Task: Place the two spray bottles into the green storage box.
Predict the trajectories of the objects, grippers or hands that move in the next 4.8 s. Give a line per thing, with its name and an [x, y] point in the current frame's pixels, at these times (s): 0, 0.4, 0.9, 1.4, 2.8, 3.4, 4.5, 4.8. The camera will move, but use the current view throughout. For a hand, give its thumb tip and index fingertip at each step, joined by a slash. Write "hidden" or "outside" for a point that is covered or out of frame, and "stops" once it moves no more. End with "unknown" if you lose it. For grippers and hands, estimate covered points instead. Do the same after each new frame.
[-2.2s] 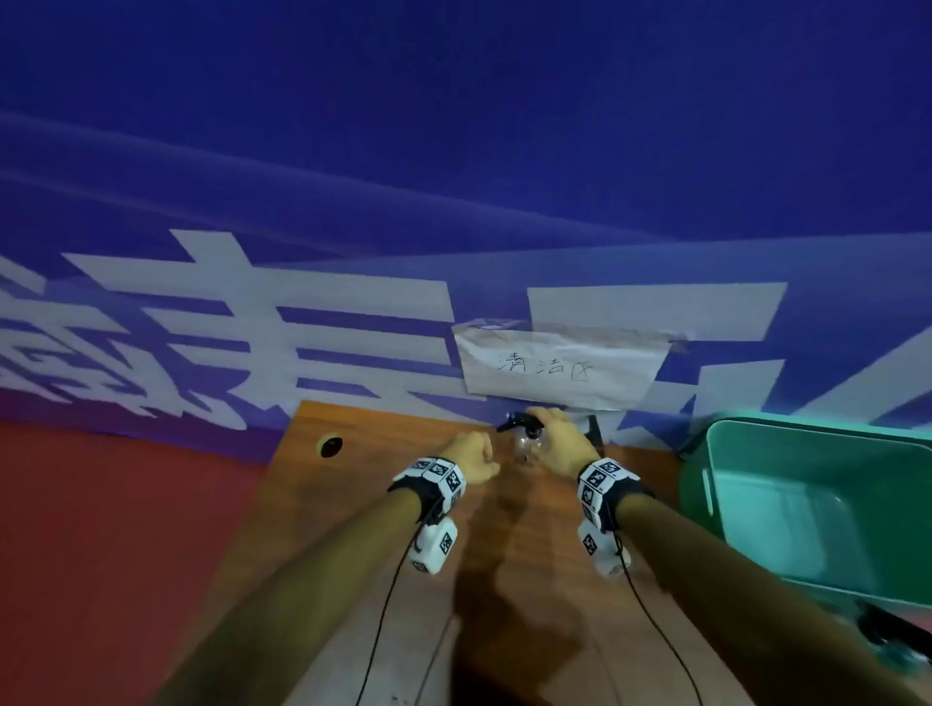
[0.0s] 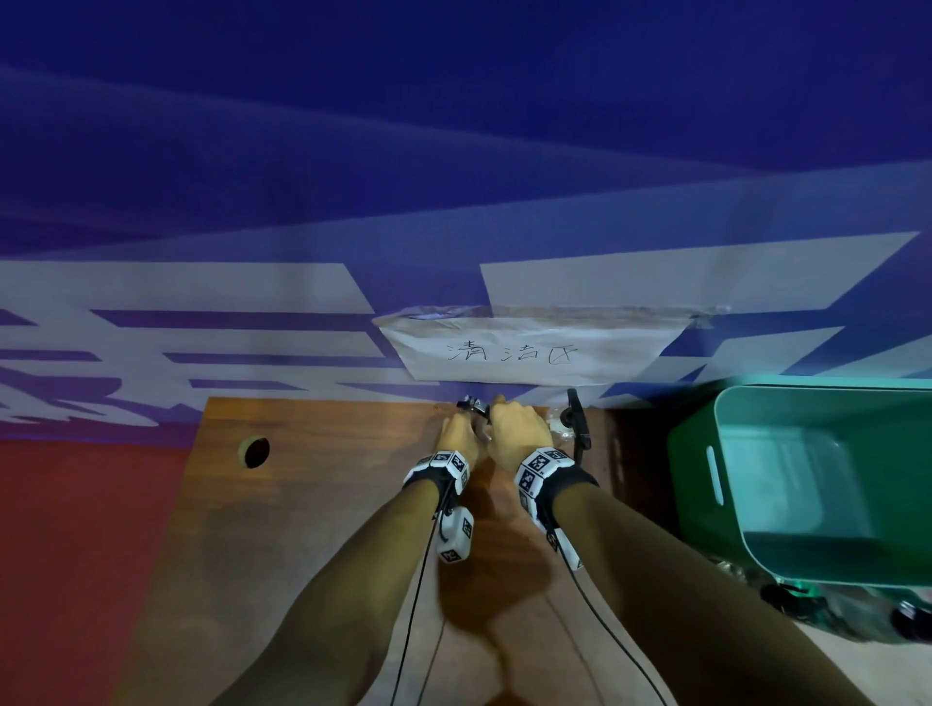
clear spray bottle with black trigger: [568, 424] [568, 424] [568, 424] [569, 435] [562, 437] stops
left hand: [481, 438]/[483, 429] [478, 438]/[479, 434] [507, 447]/[501, 440] [498, 477]/[479, 461] [578, 463]/[553, 432] [565, 460]/[561, 456] [566, 457]/[571, 454] [568, 466]/[562, 443]
right hand: [494, 427]/[500, 414] [495, 429]/[500, 412] [517, 441]/[522, 411] [596, 426]/[565, 390] [573, 431]/[577, 422] [564, 439]/[570, 414] [568, 438]/[575, 416] [569, 436]/[577, 415]

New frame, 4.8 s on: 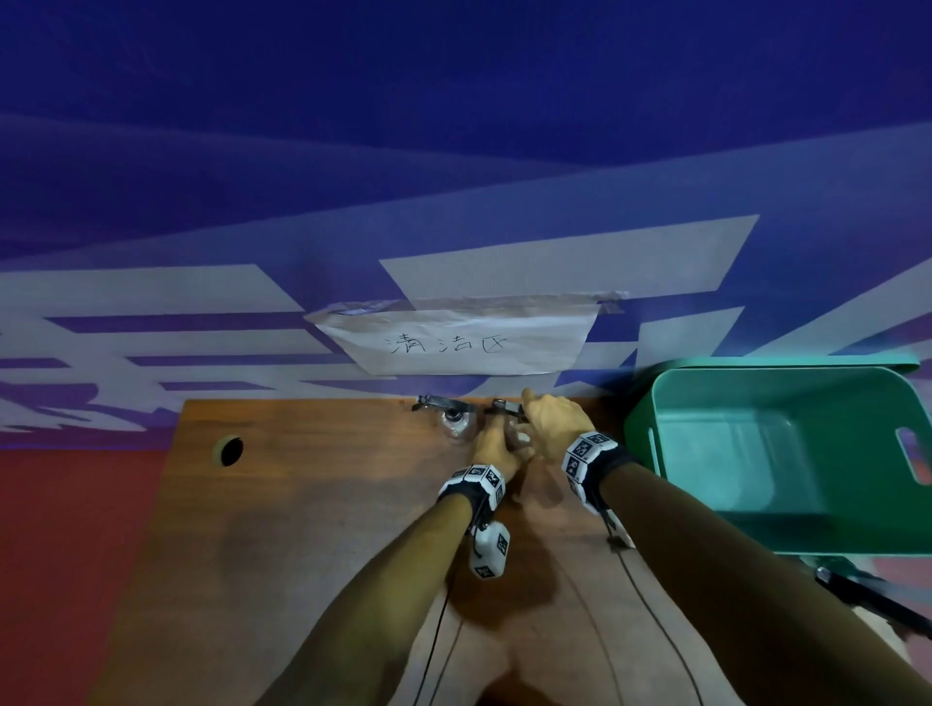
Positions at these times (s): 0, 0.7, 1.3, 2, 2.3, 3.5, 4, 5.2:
clear spray bottle with black trigger: [456, 419] [454, 419] [455, 435] [488, 439] [558, 469] [766, 471] [712, 427] [691, 425]
clear spray bottle with black trigger: [514, 426] [514, 422] [514, 436] [637, 487] [803, 591] outside [910, 476] [801, 441]
left hand: [524, 453]/[519, 431] [485, 434]/[442, 414] [485, 454]/[450, 432] [540, 511]/[477, 447] [635, 569]/[562, 497] [890, 491]/[823, 464] [793, 442]/[764, 426] [754, 453]/[690, 421]
right hand: [521, 424]/[529, 403] [518, 421]/[528, 402] [517, 440]/[527, 429] [662, 468]/[667, 472] [842, 588]/[838, 582] outside outside/[927, 458] [814, 442]/[805, 442]

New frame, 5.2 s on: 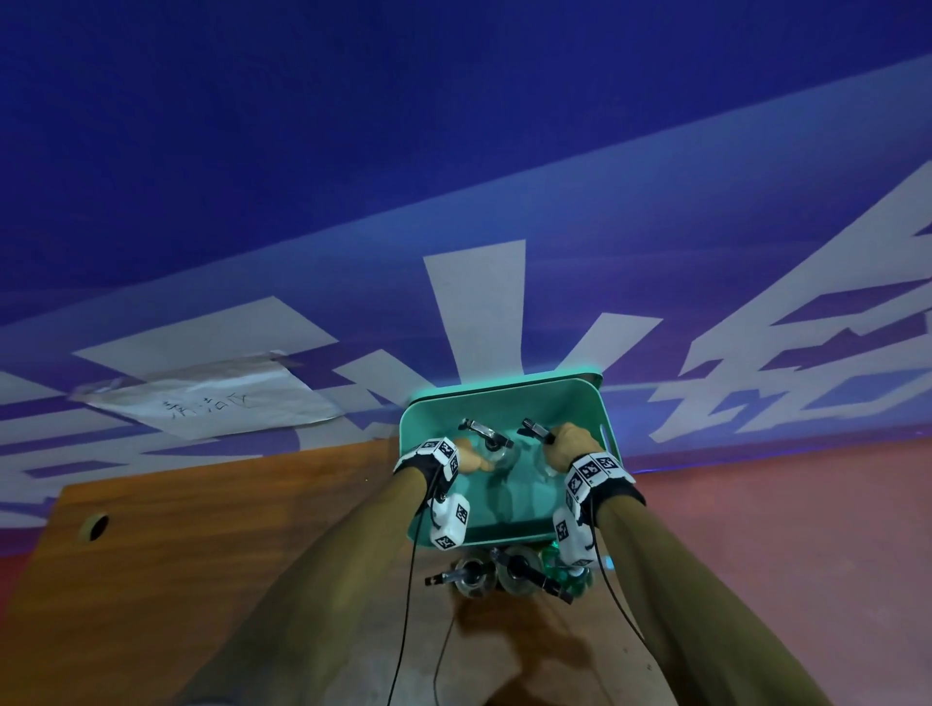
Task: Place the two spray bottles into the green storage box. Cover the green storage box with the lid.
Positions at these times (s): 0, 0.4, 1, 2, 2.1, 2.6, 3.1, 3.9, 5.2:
green storage box lid: [505, 381] [505, 381] [505, 381] [496, 370] [502, 365] [523, 372] [543, 443] [503, 459] [517, 456]
left hand: [496, 464]/[465, 444] [464, 431]/[457, 427] [401, 395]/[418, 408] [400, 360]/[407, 366] [399, 348]/[405, 358] [349, 353]/[386, 376] [420, 501]/[411, 465] [414, 515]/[400, 510] [414, 493]/[409, 489]
right hand: [548, 448]/[549, 449] [549, 445]/[559, 442] [579, 387]/[582, 379] [574, 334]/[585, 342] [581, 324]/[595, 333] [639, 350]/[650, 360] [676, 498]/[683, 499] [613, 495]/[625, 495] [629, 490]/[639, 502]

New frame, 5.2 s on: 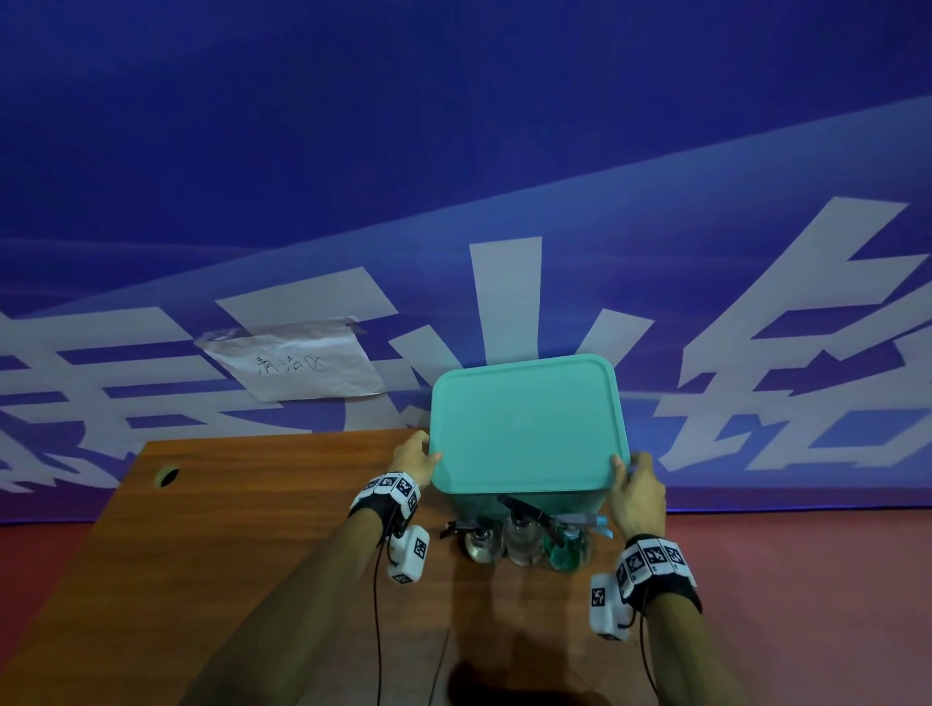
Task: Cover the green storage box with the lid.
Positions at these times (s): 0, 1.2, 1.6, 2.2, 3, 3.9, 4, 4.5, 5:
left hand: [440, 453]/[435, 450] [433, 459]/[430, 449] [442, 474]/[431, 445] [447, 486]/[433, 460] [454, 492]/[434, 456] [457, 493]/[436, 461] [457, 491]/[440, 466] [444, 426]/[431, 424] [447, 429]/[431, 420]
right hand: [620, 459]/[629, 472] [610, 458]/[621, 445] [607, 464]/[619, 461] [604, 473]/[618, 456] [598, 471]/[615, 457] [547, 482]/[618, 463] [556, 477]/[619, 466] [602, 430]/[615, 434] [584, 434]/[609, 410]

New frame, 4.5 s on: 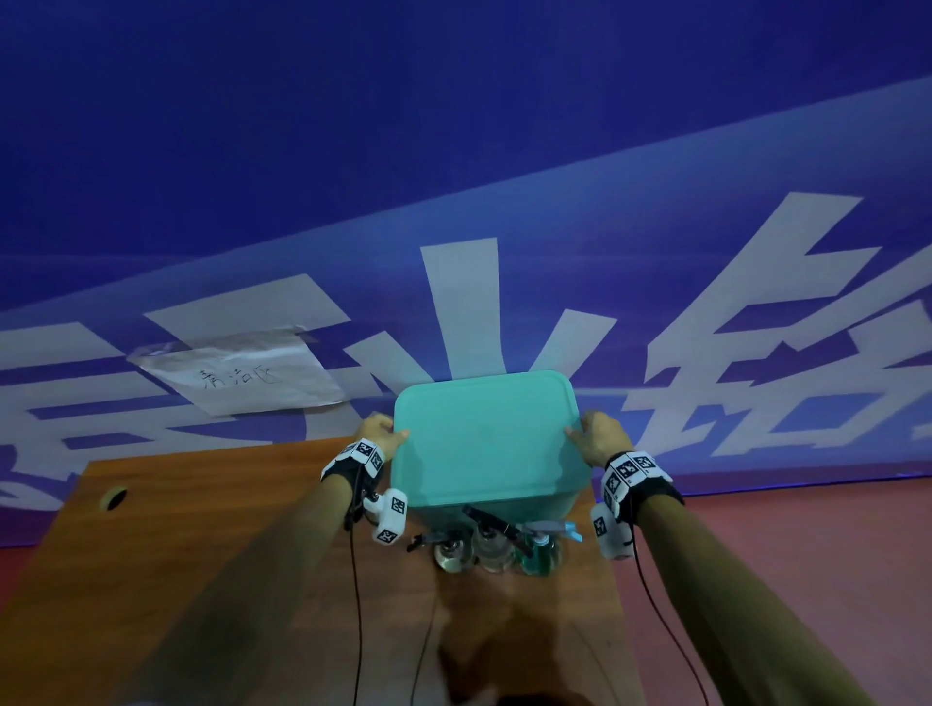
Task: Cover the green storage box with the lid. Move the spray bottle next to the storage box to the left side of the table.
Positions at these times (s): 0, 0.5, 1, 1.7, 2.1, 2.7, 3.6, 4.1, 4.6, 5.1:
short clear spray bottle with black trigger: [451, 552] [451, 552] [451, 552] [451, 552] [451, 552] [451, 552] [454, 551] [428, 571] [293, 572] [227, 515]
tall clear spray bottle with black trigger: [492, 544] [492, 544] [492, 544] [492, 544] [492, 544] [492, 544] [490, 548] [472, 562] [327, 555] [288, 490]
left hand: [408, 434]/[395, 432] [411, 437]/[395, 428] [420, 402]/[409, 395] [419, 400]/[414, 398] [437, 427]/[408, 394] [435, 477]/[417, 412] [444, 546]/[433, 527] [396, 568]/[398, 566] [243, 567]/[245, 569] [172, 517]/[172, 510]
right hand: [569, 431]/[582, 435] [551, 436]/[576, 410] [549, 388]/[559, 381] [551, 384]/[556, 385] [544, 401]/[562, 378] [541, 438]/[551, 402] [490, 532]/[489, 508] [464, 552]/[472, 541] [297, 543]/[314, 534] [260, 486]/[263, 473]

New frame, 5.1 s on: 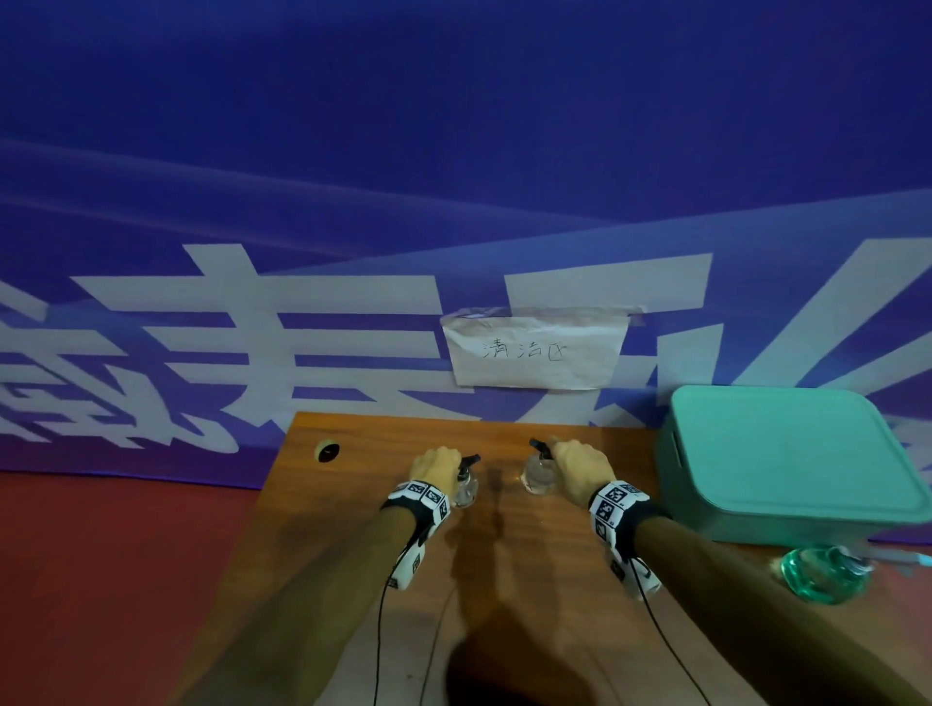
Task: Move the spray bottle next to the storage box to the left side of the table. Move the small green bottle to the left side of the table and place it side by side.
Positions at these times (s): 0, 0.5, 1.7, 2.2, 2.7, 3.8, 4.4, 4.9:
short clear spray bottle with black trigger: [463, 485] [477, 453] [490, 430] stops
tall clear spray bottle with black trigger: [539, 470] [534, 436] [532, 425] stops
small green spray bottle: [824, 572] [824, 572] [824, 572] [824, 572] [824, 572] [800, 583] [623, 551] [589, 462]
left hand: [454, 480]/[450, 472] [459, 442]/[458, 432] [480, 411]/[484, 391] [557, 452]/[563, 444] [806, 546]/[801, 531] [812, 574]/[801, 562] [631, 529]/[627, 536] [567, 454]/[561, 440]
right hand: [553, 463]/[552, 451] [533, 407]/[540, 401] [534, 397]/[542, 382] [644, 432]/[659, 430] [897, 558]/[913, 542] [837, 564]/[849, 566] [656, 544]/[653, 534] [615, 442]/[616, 442]

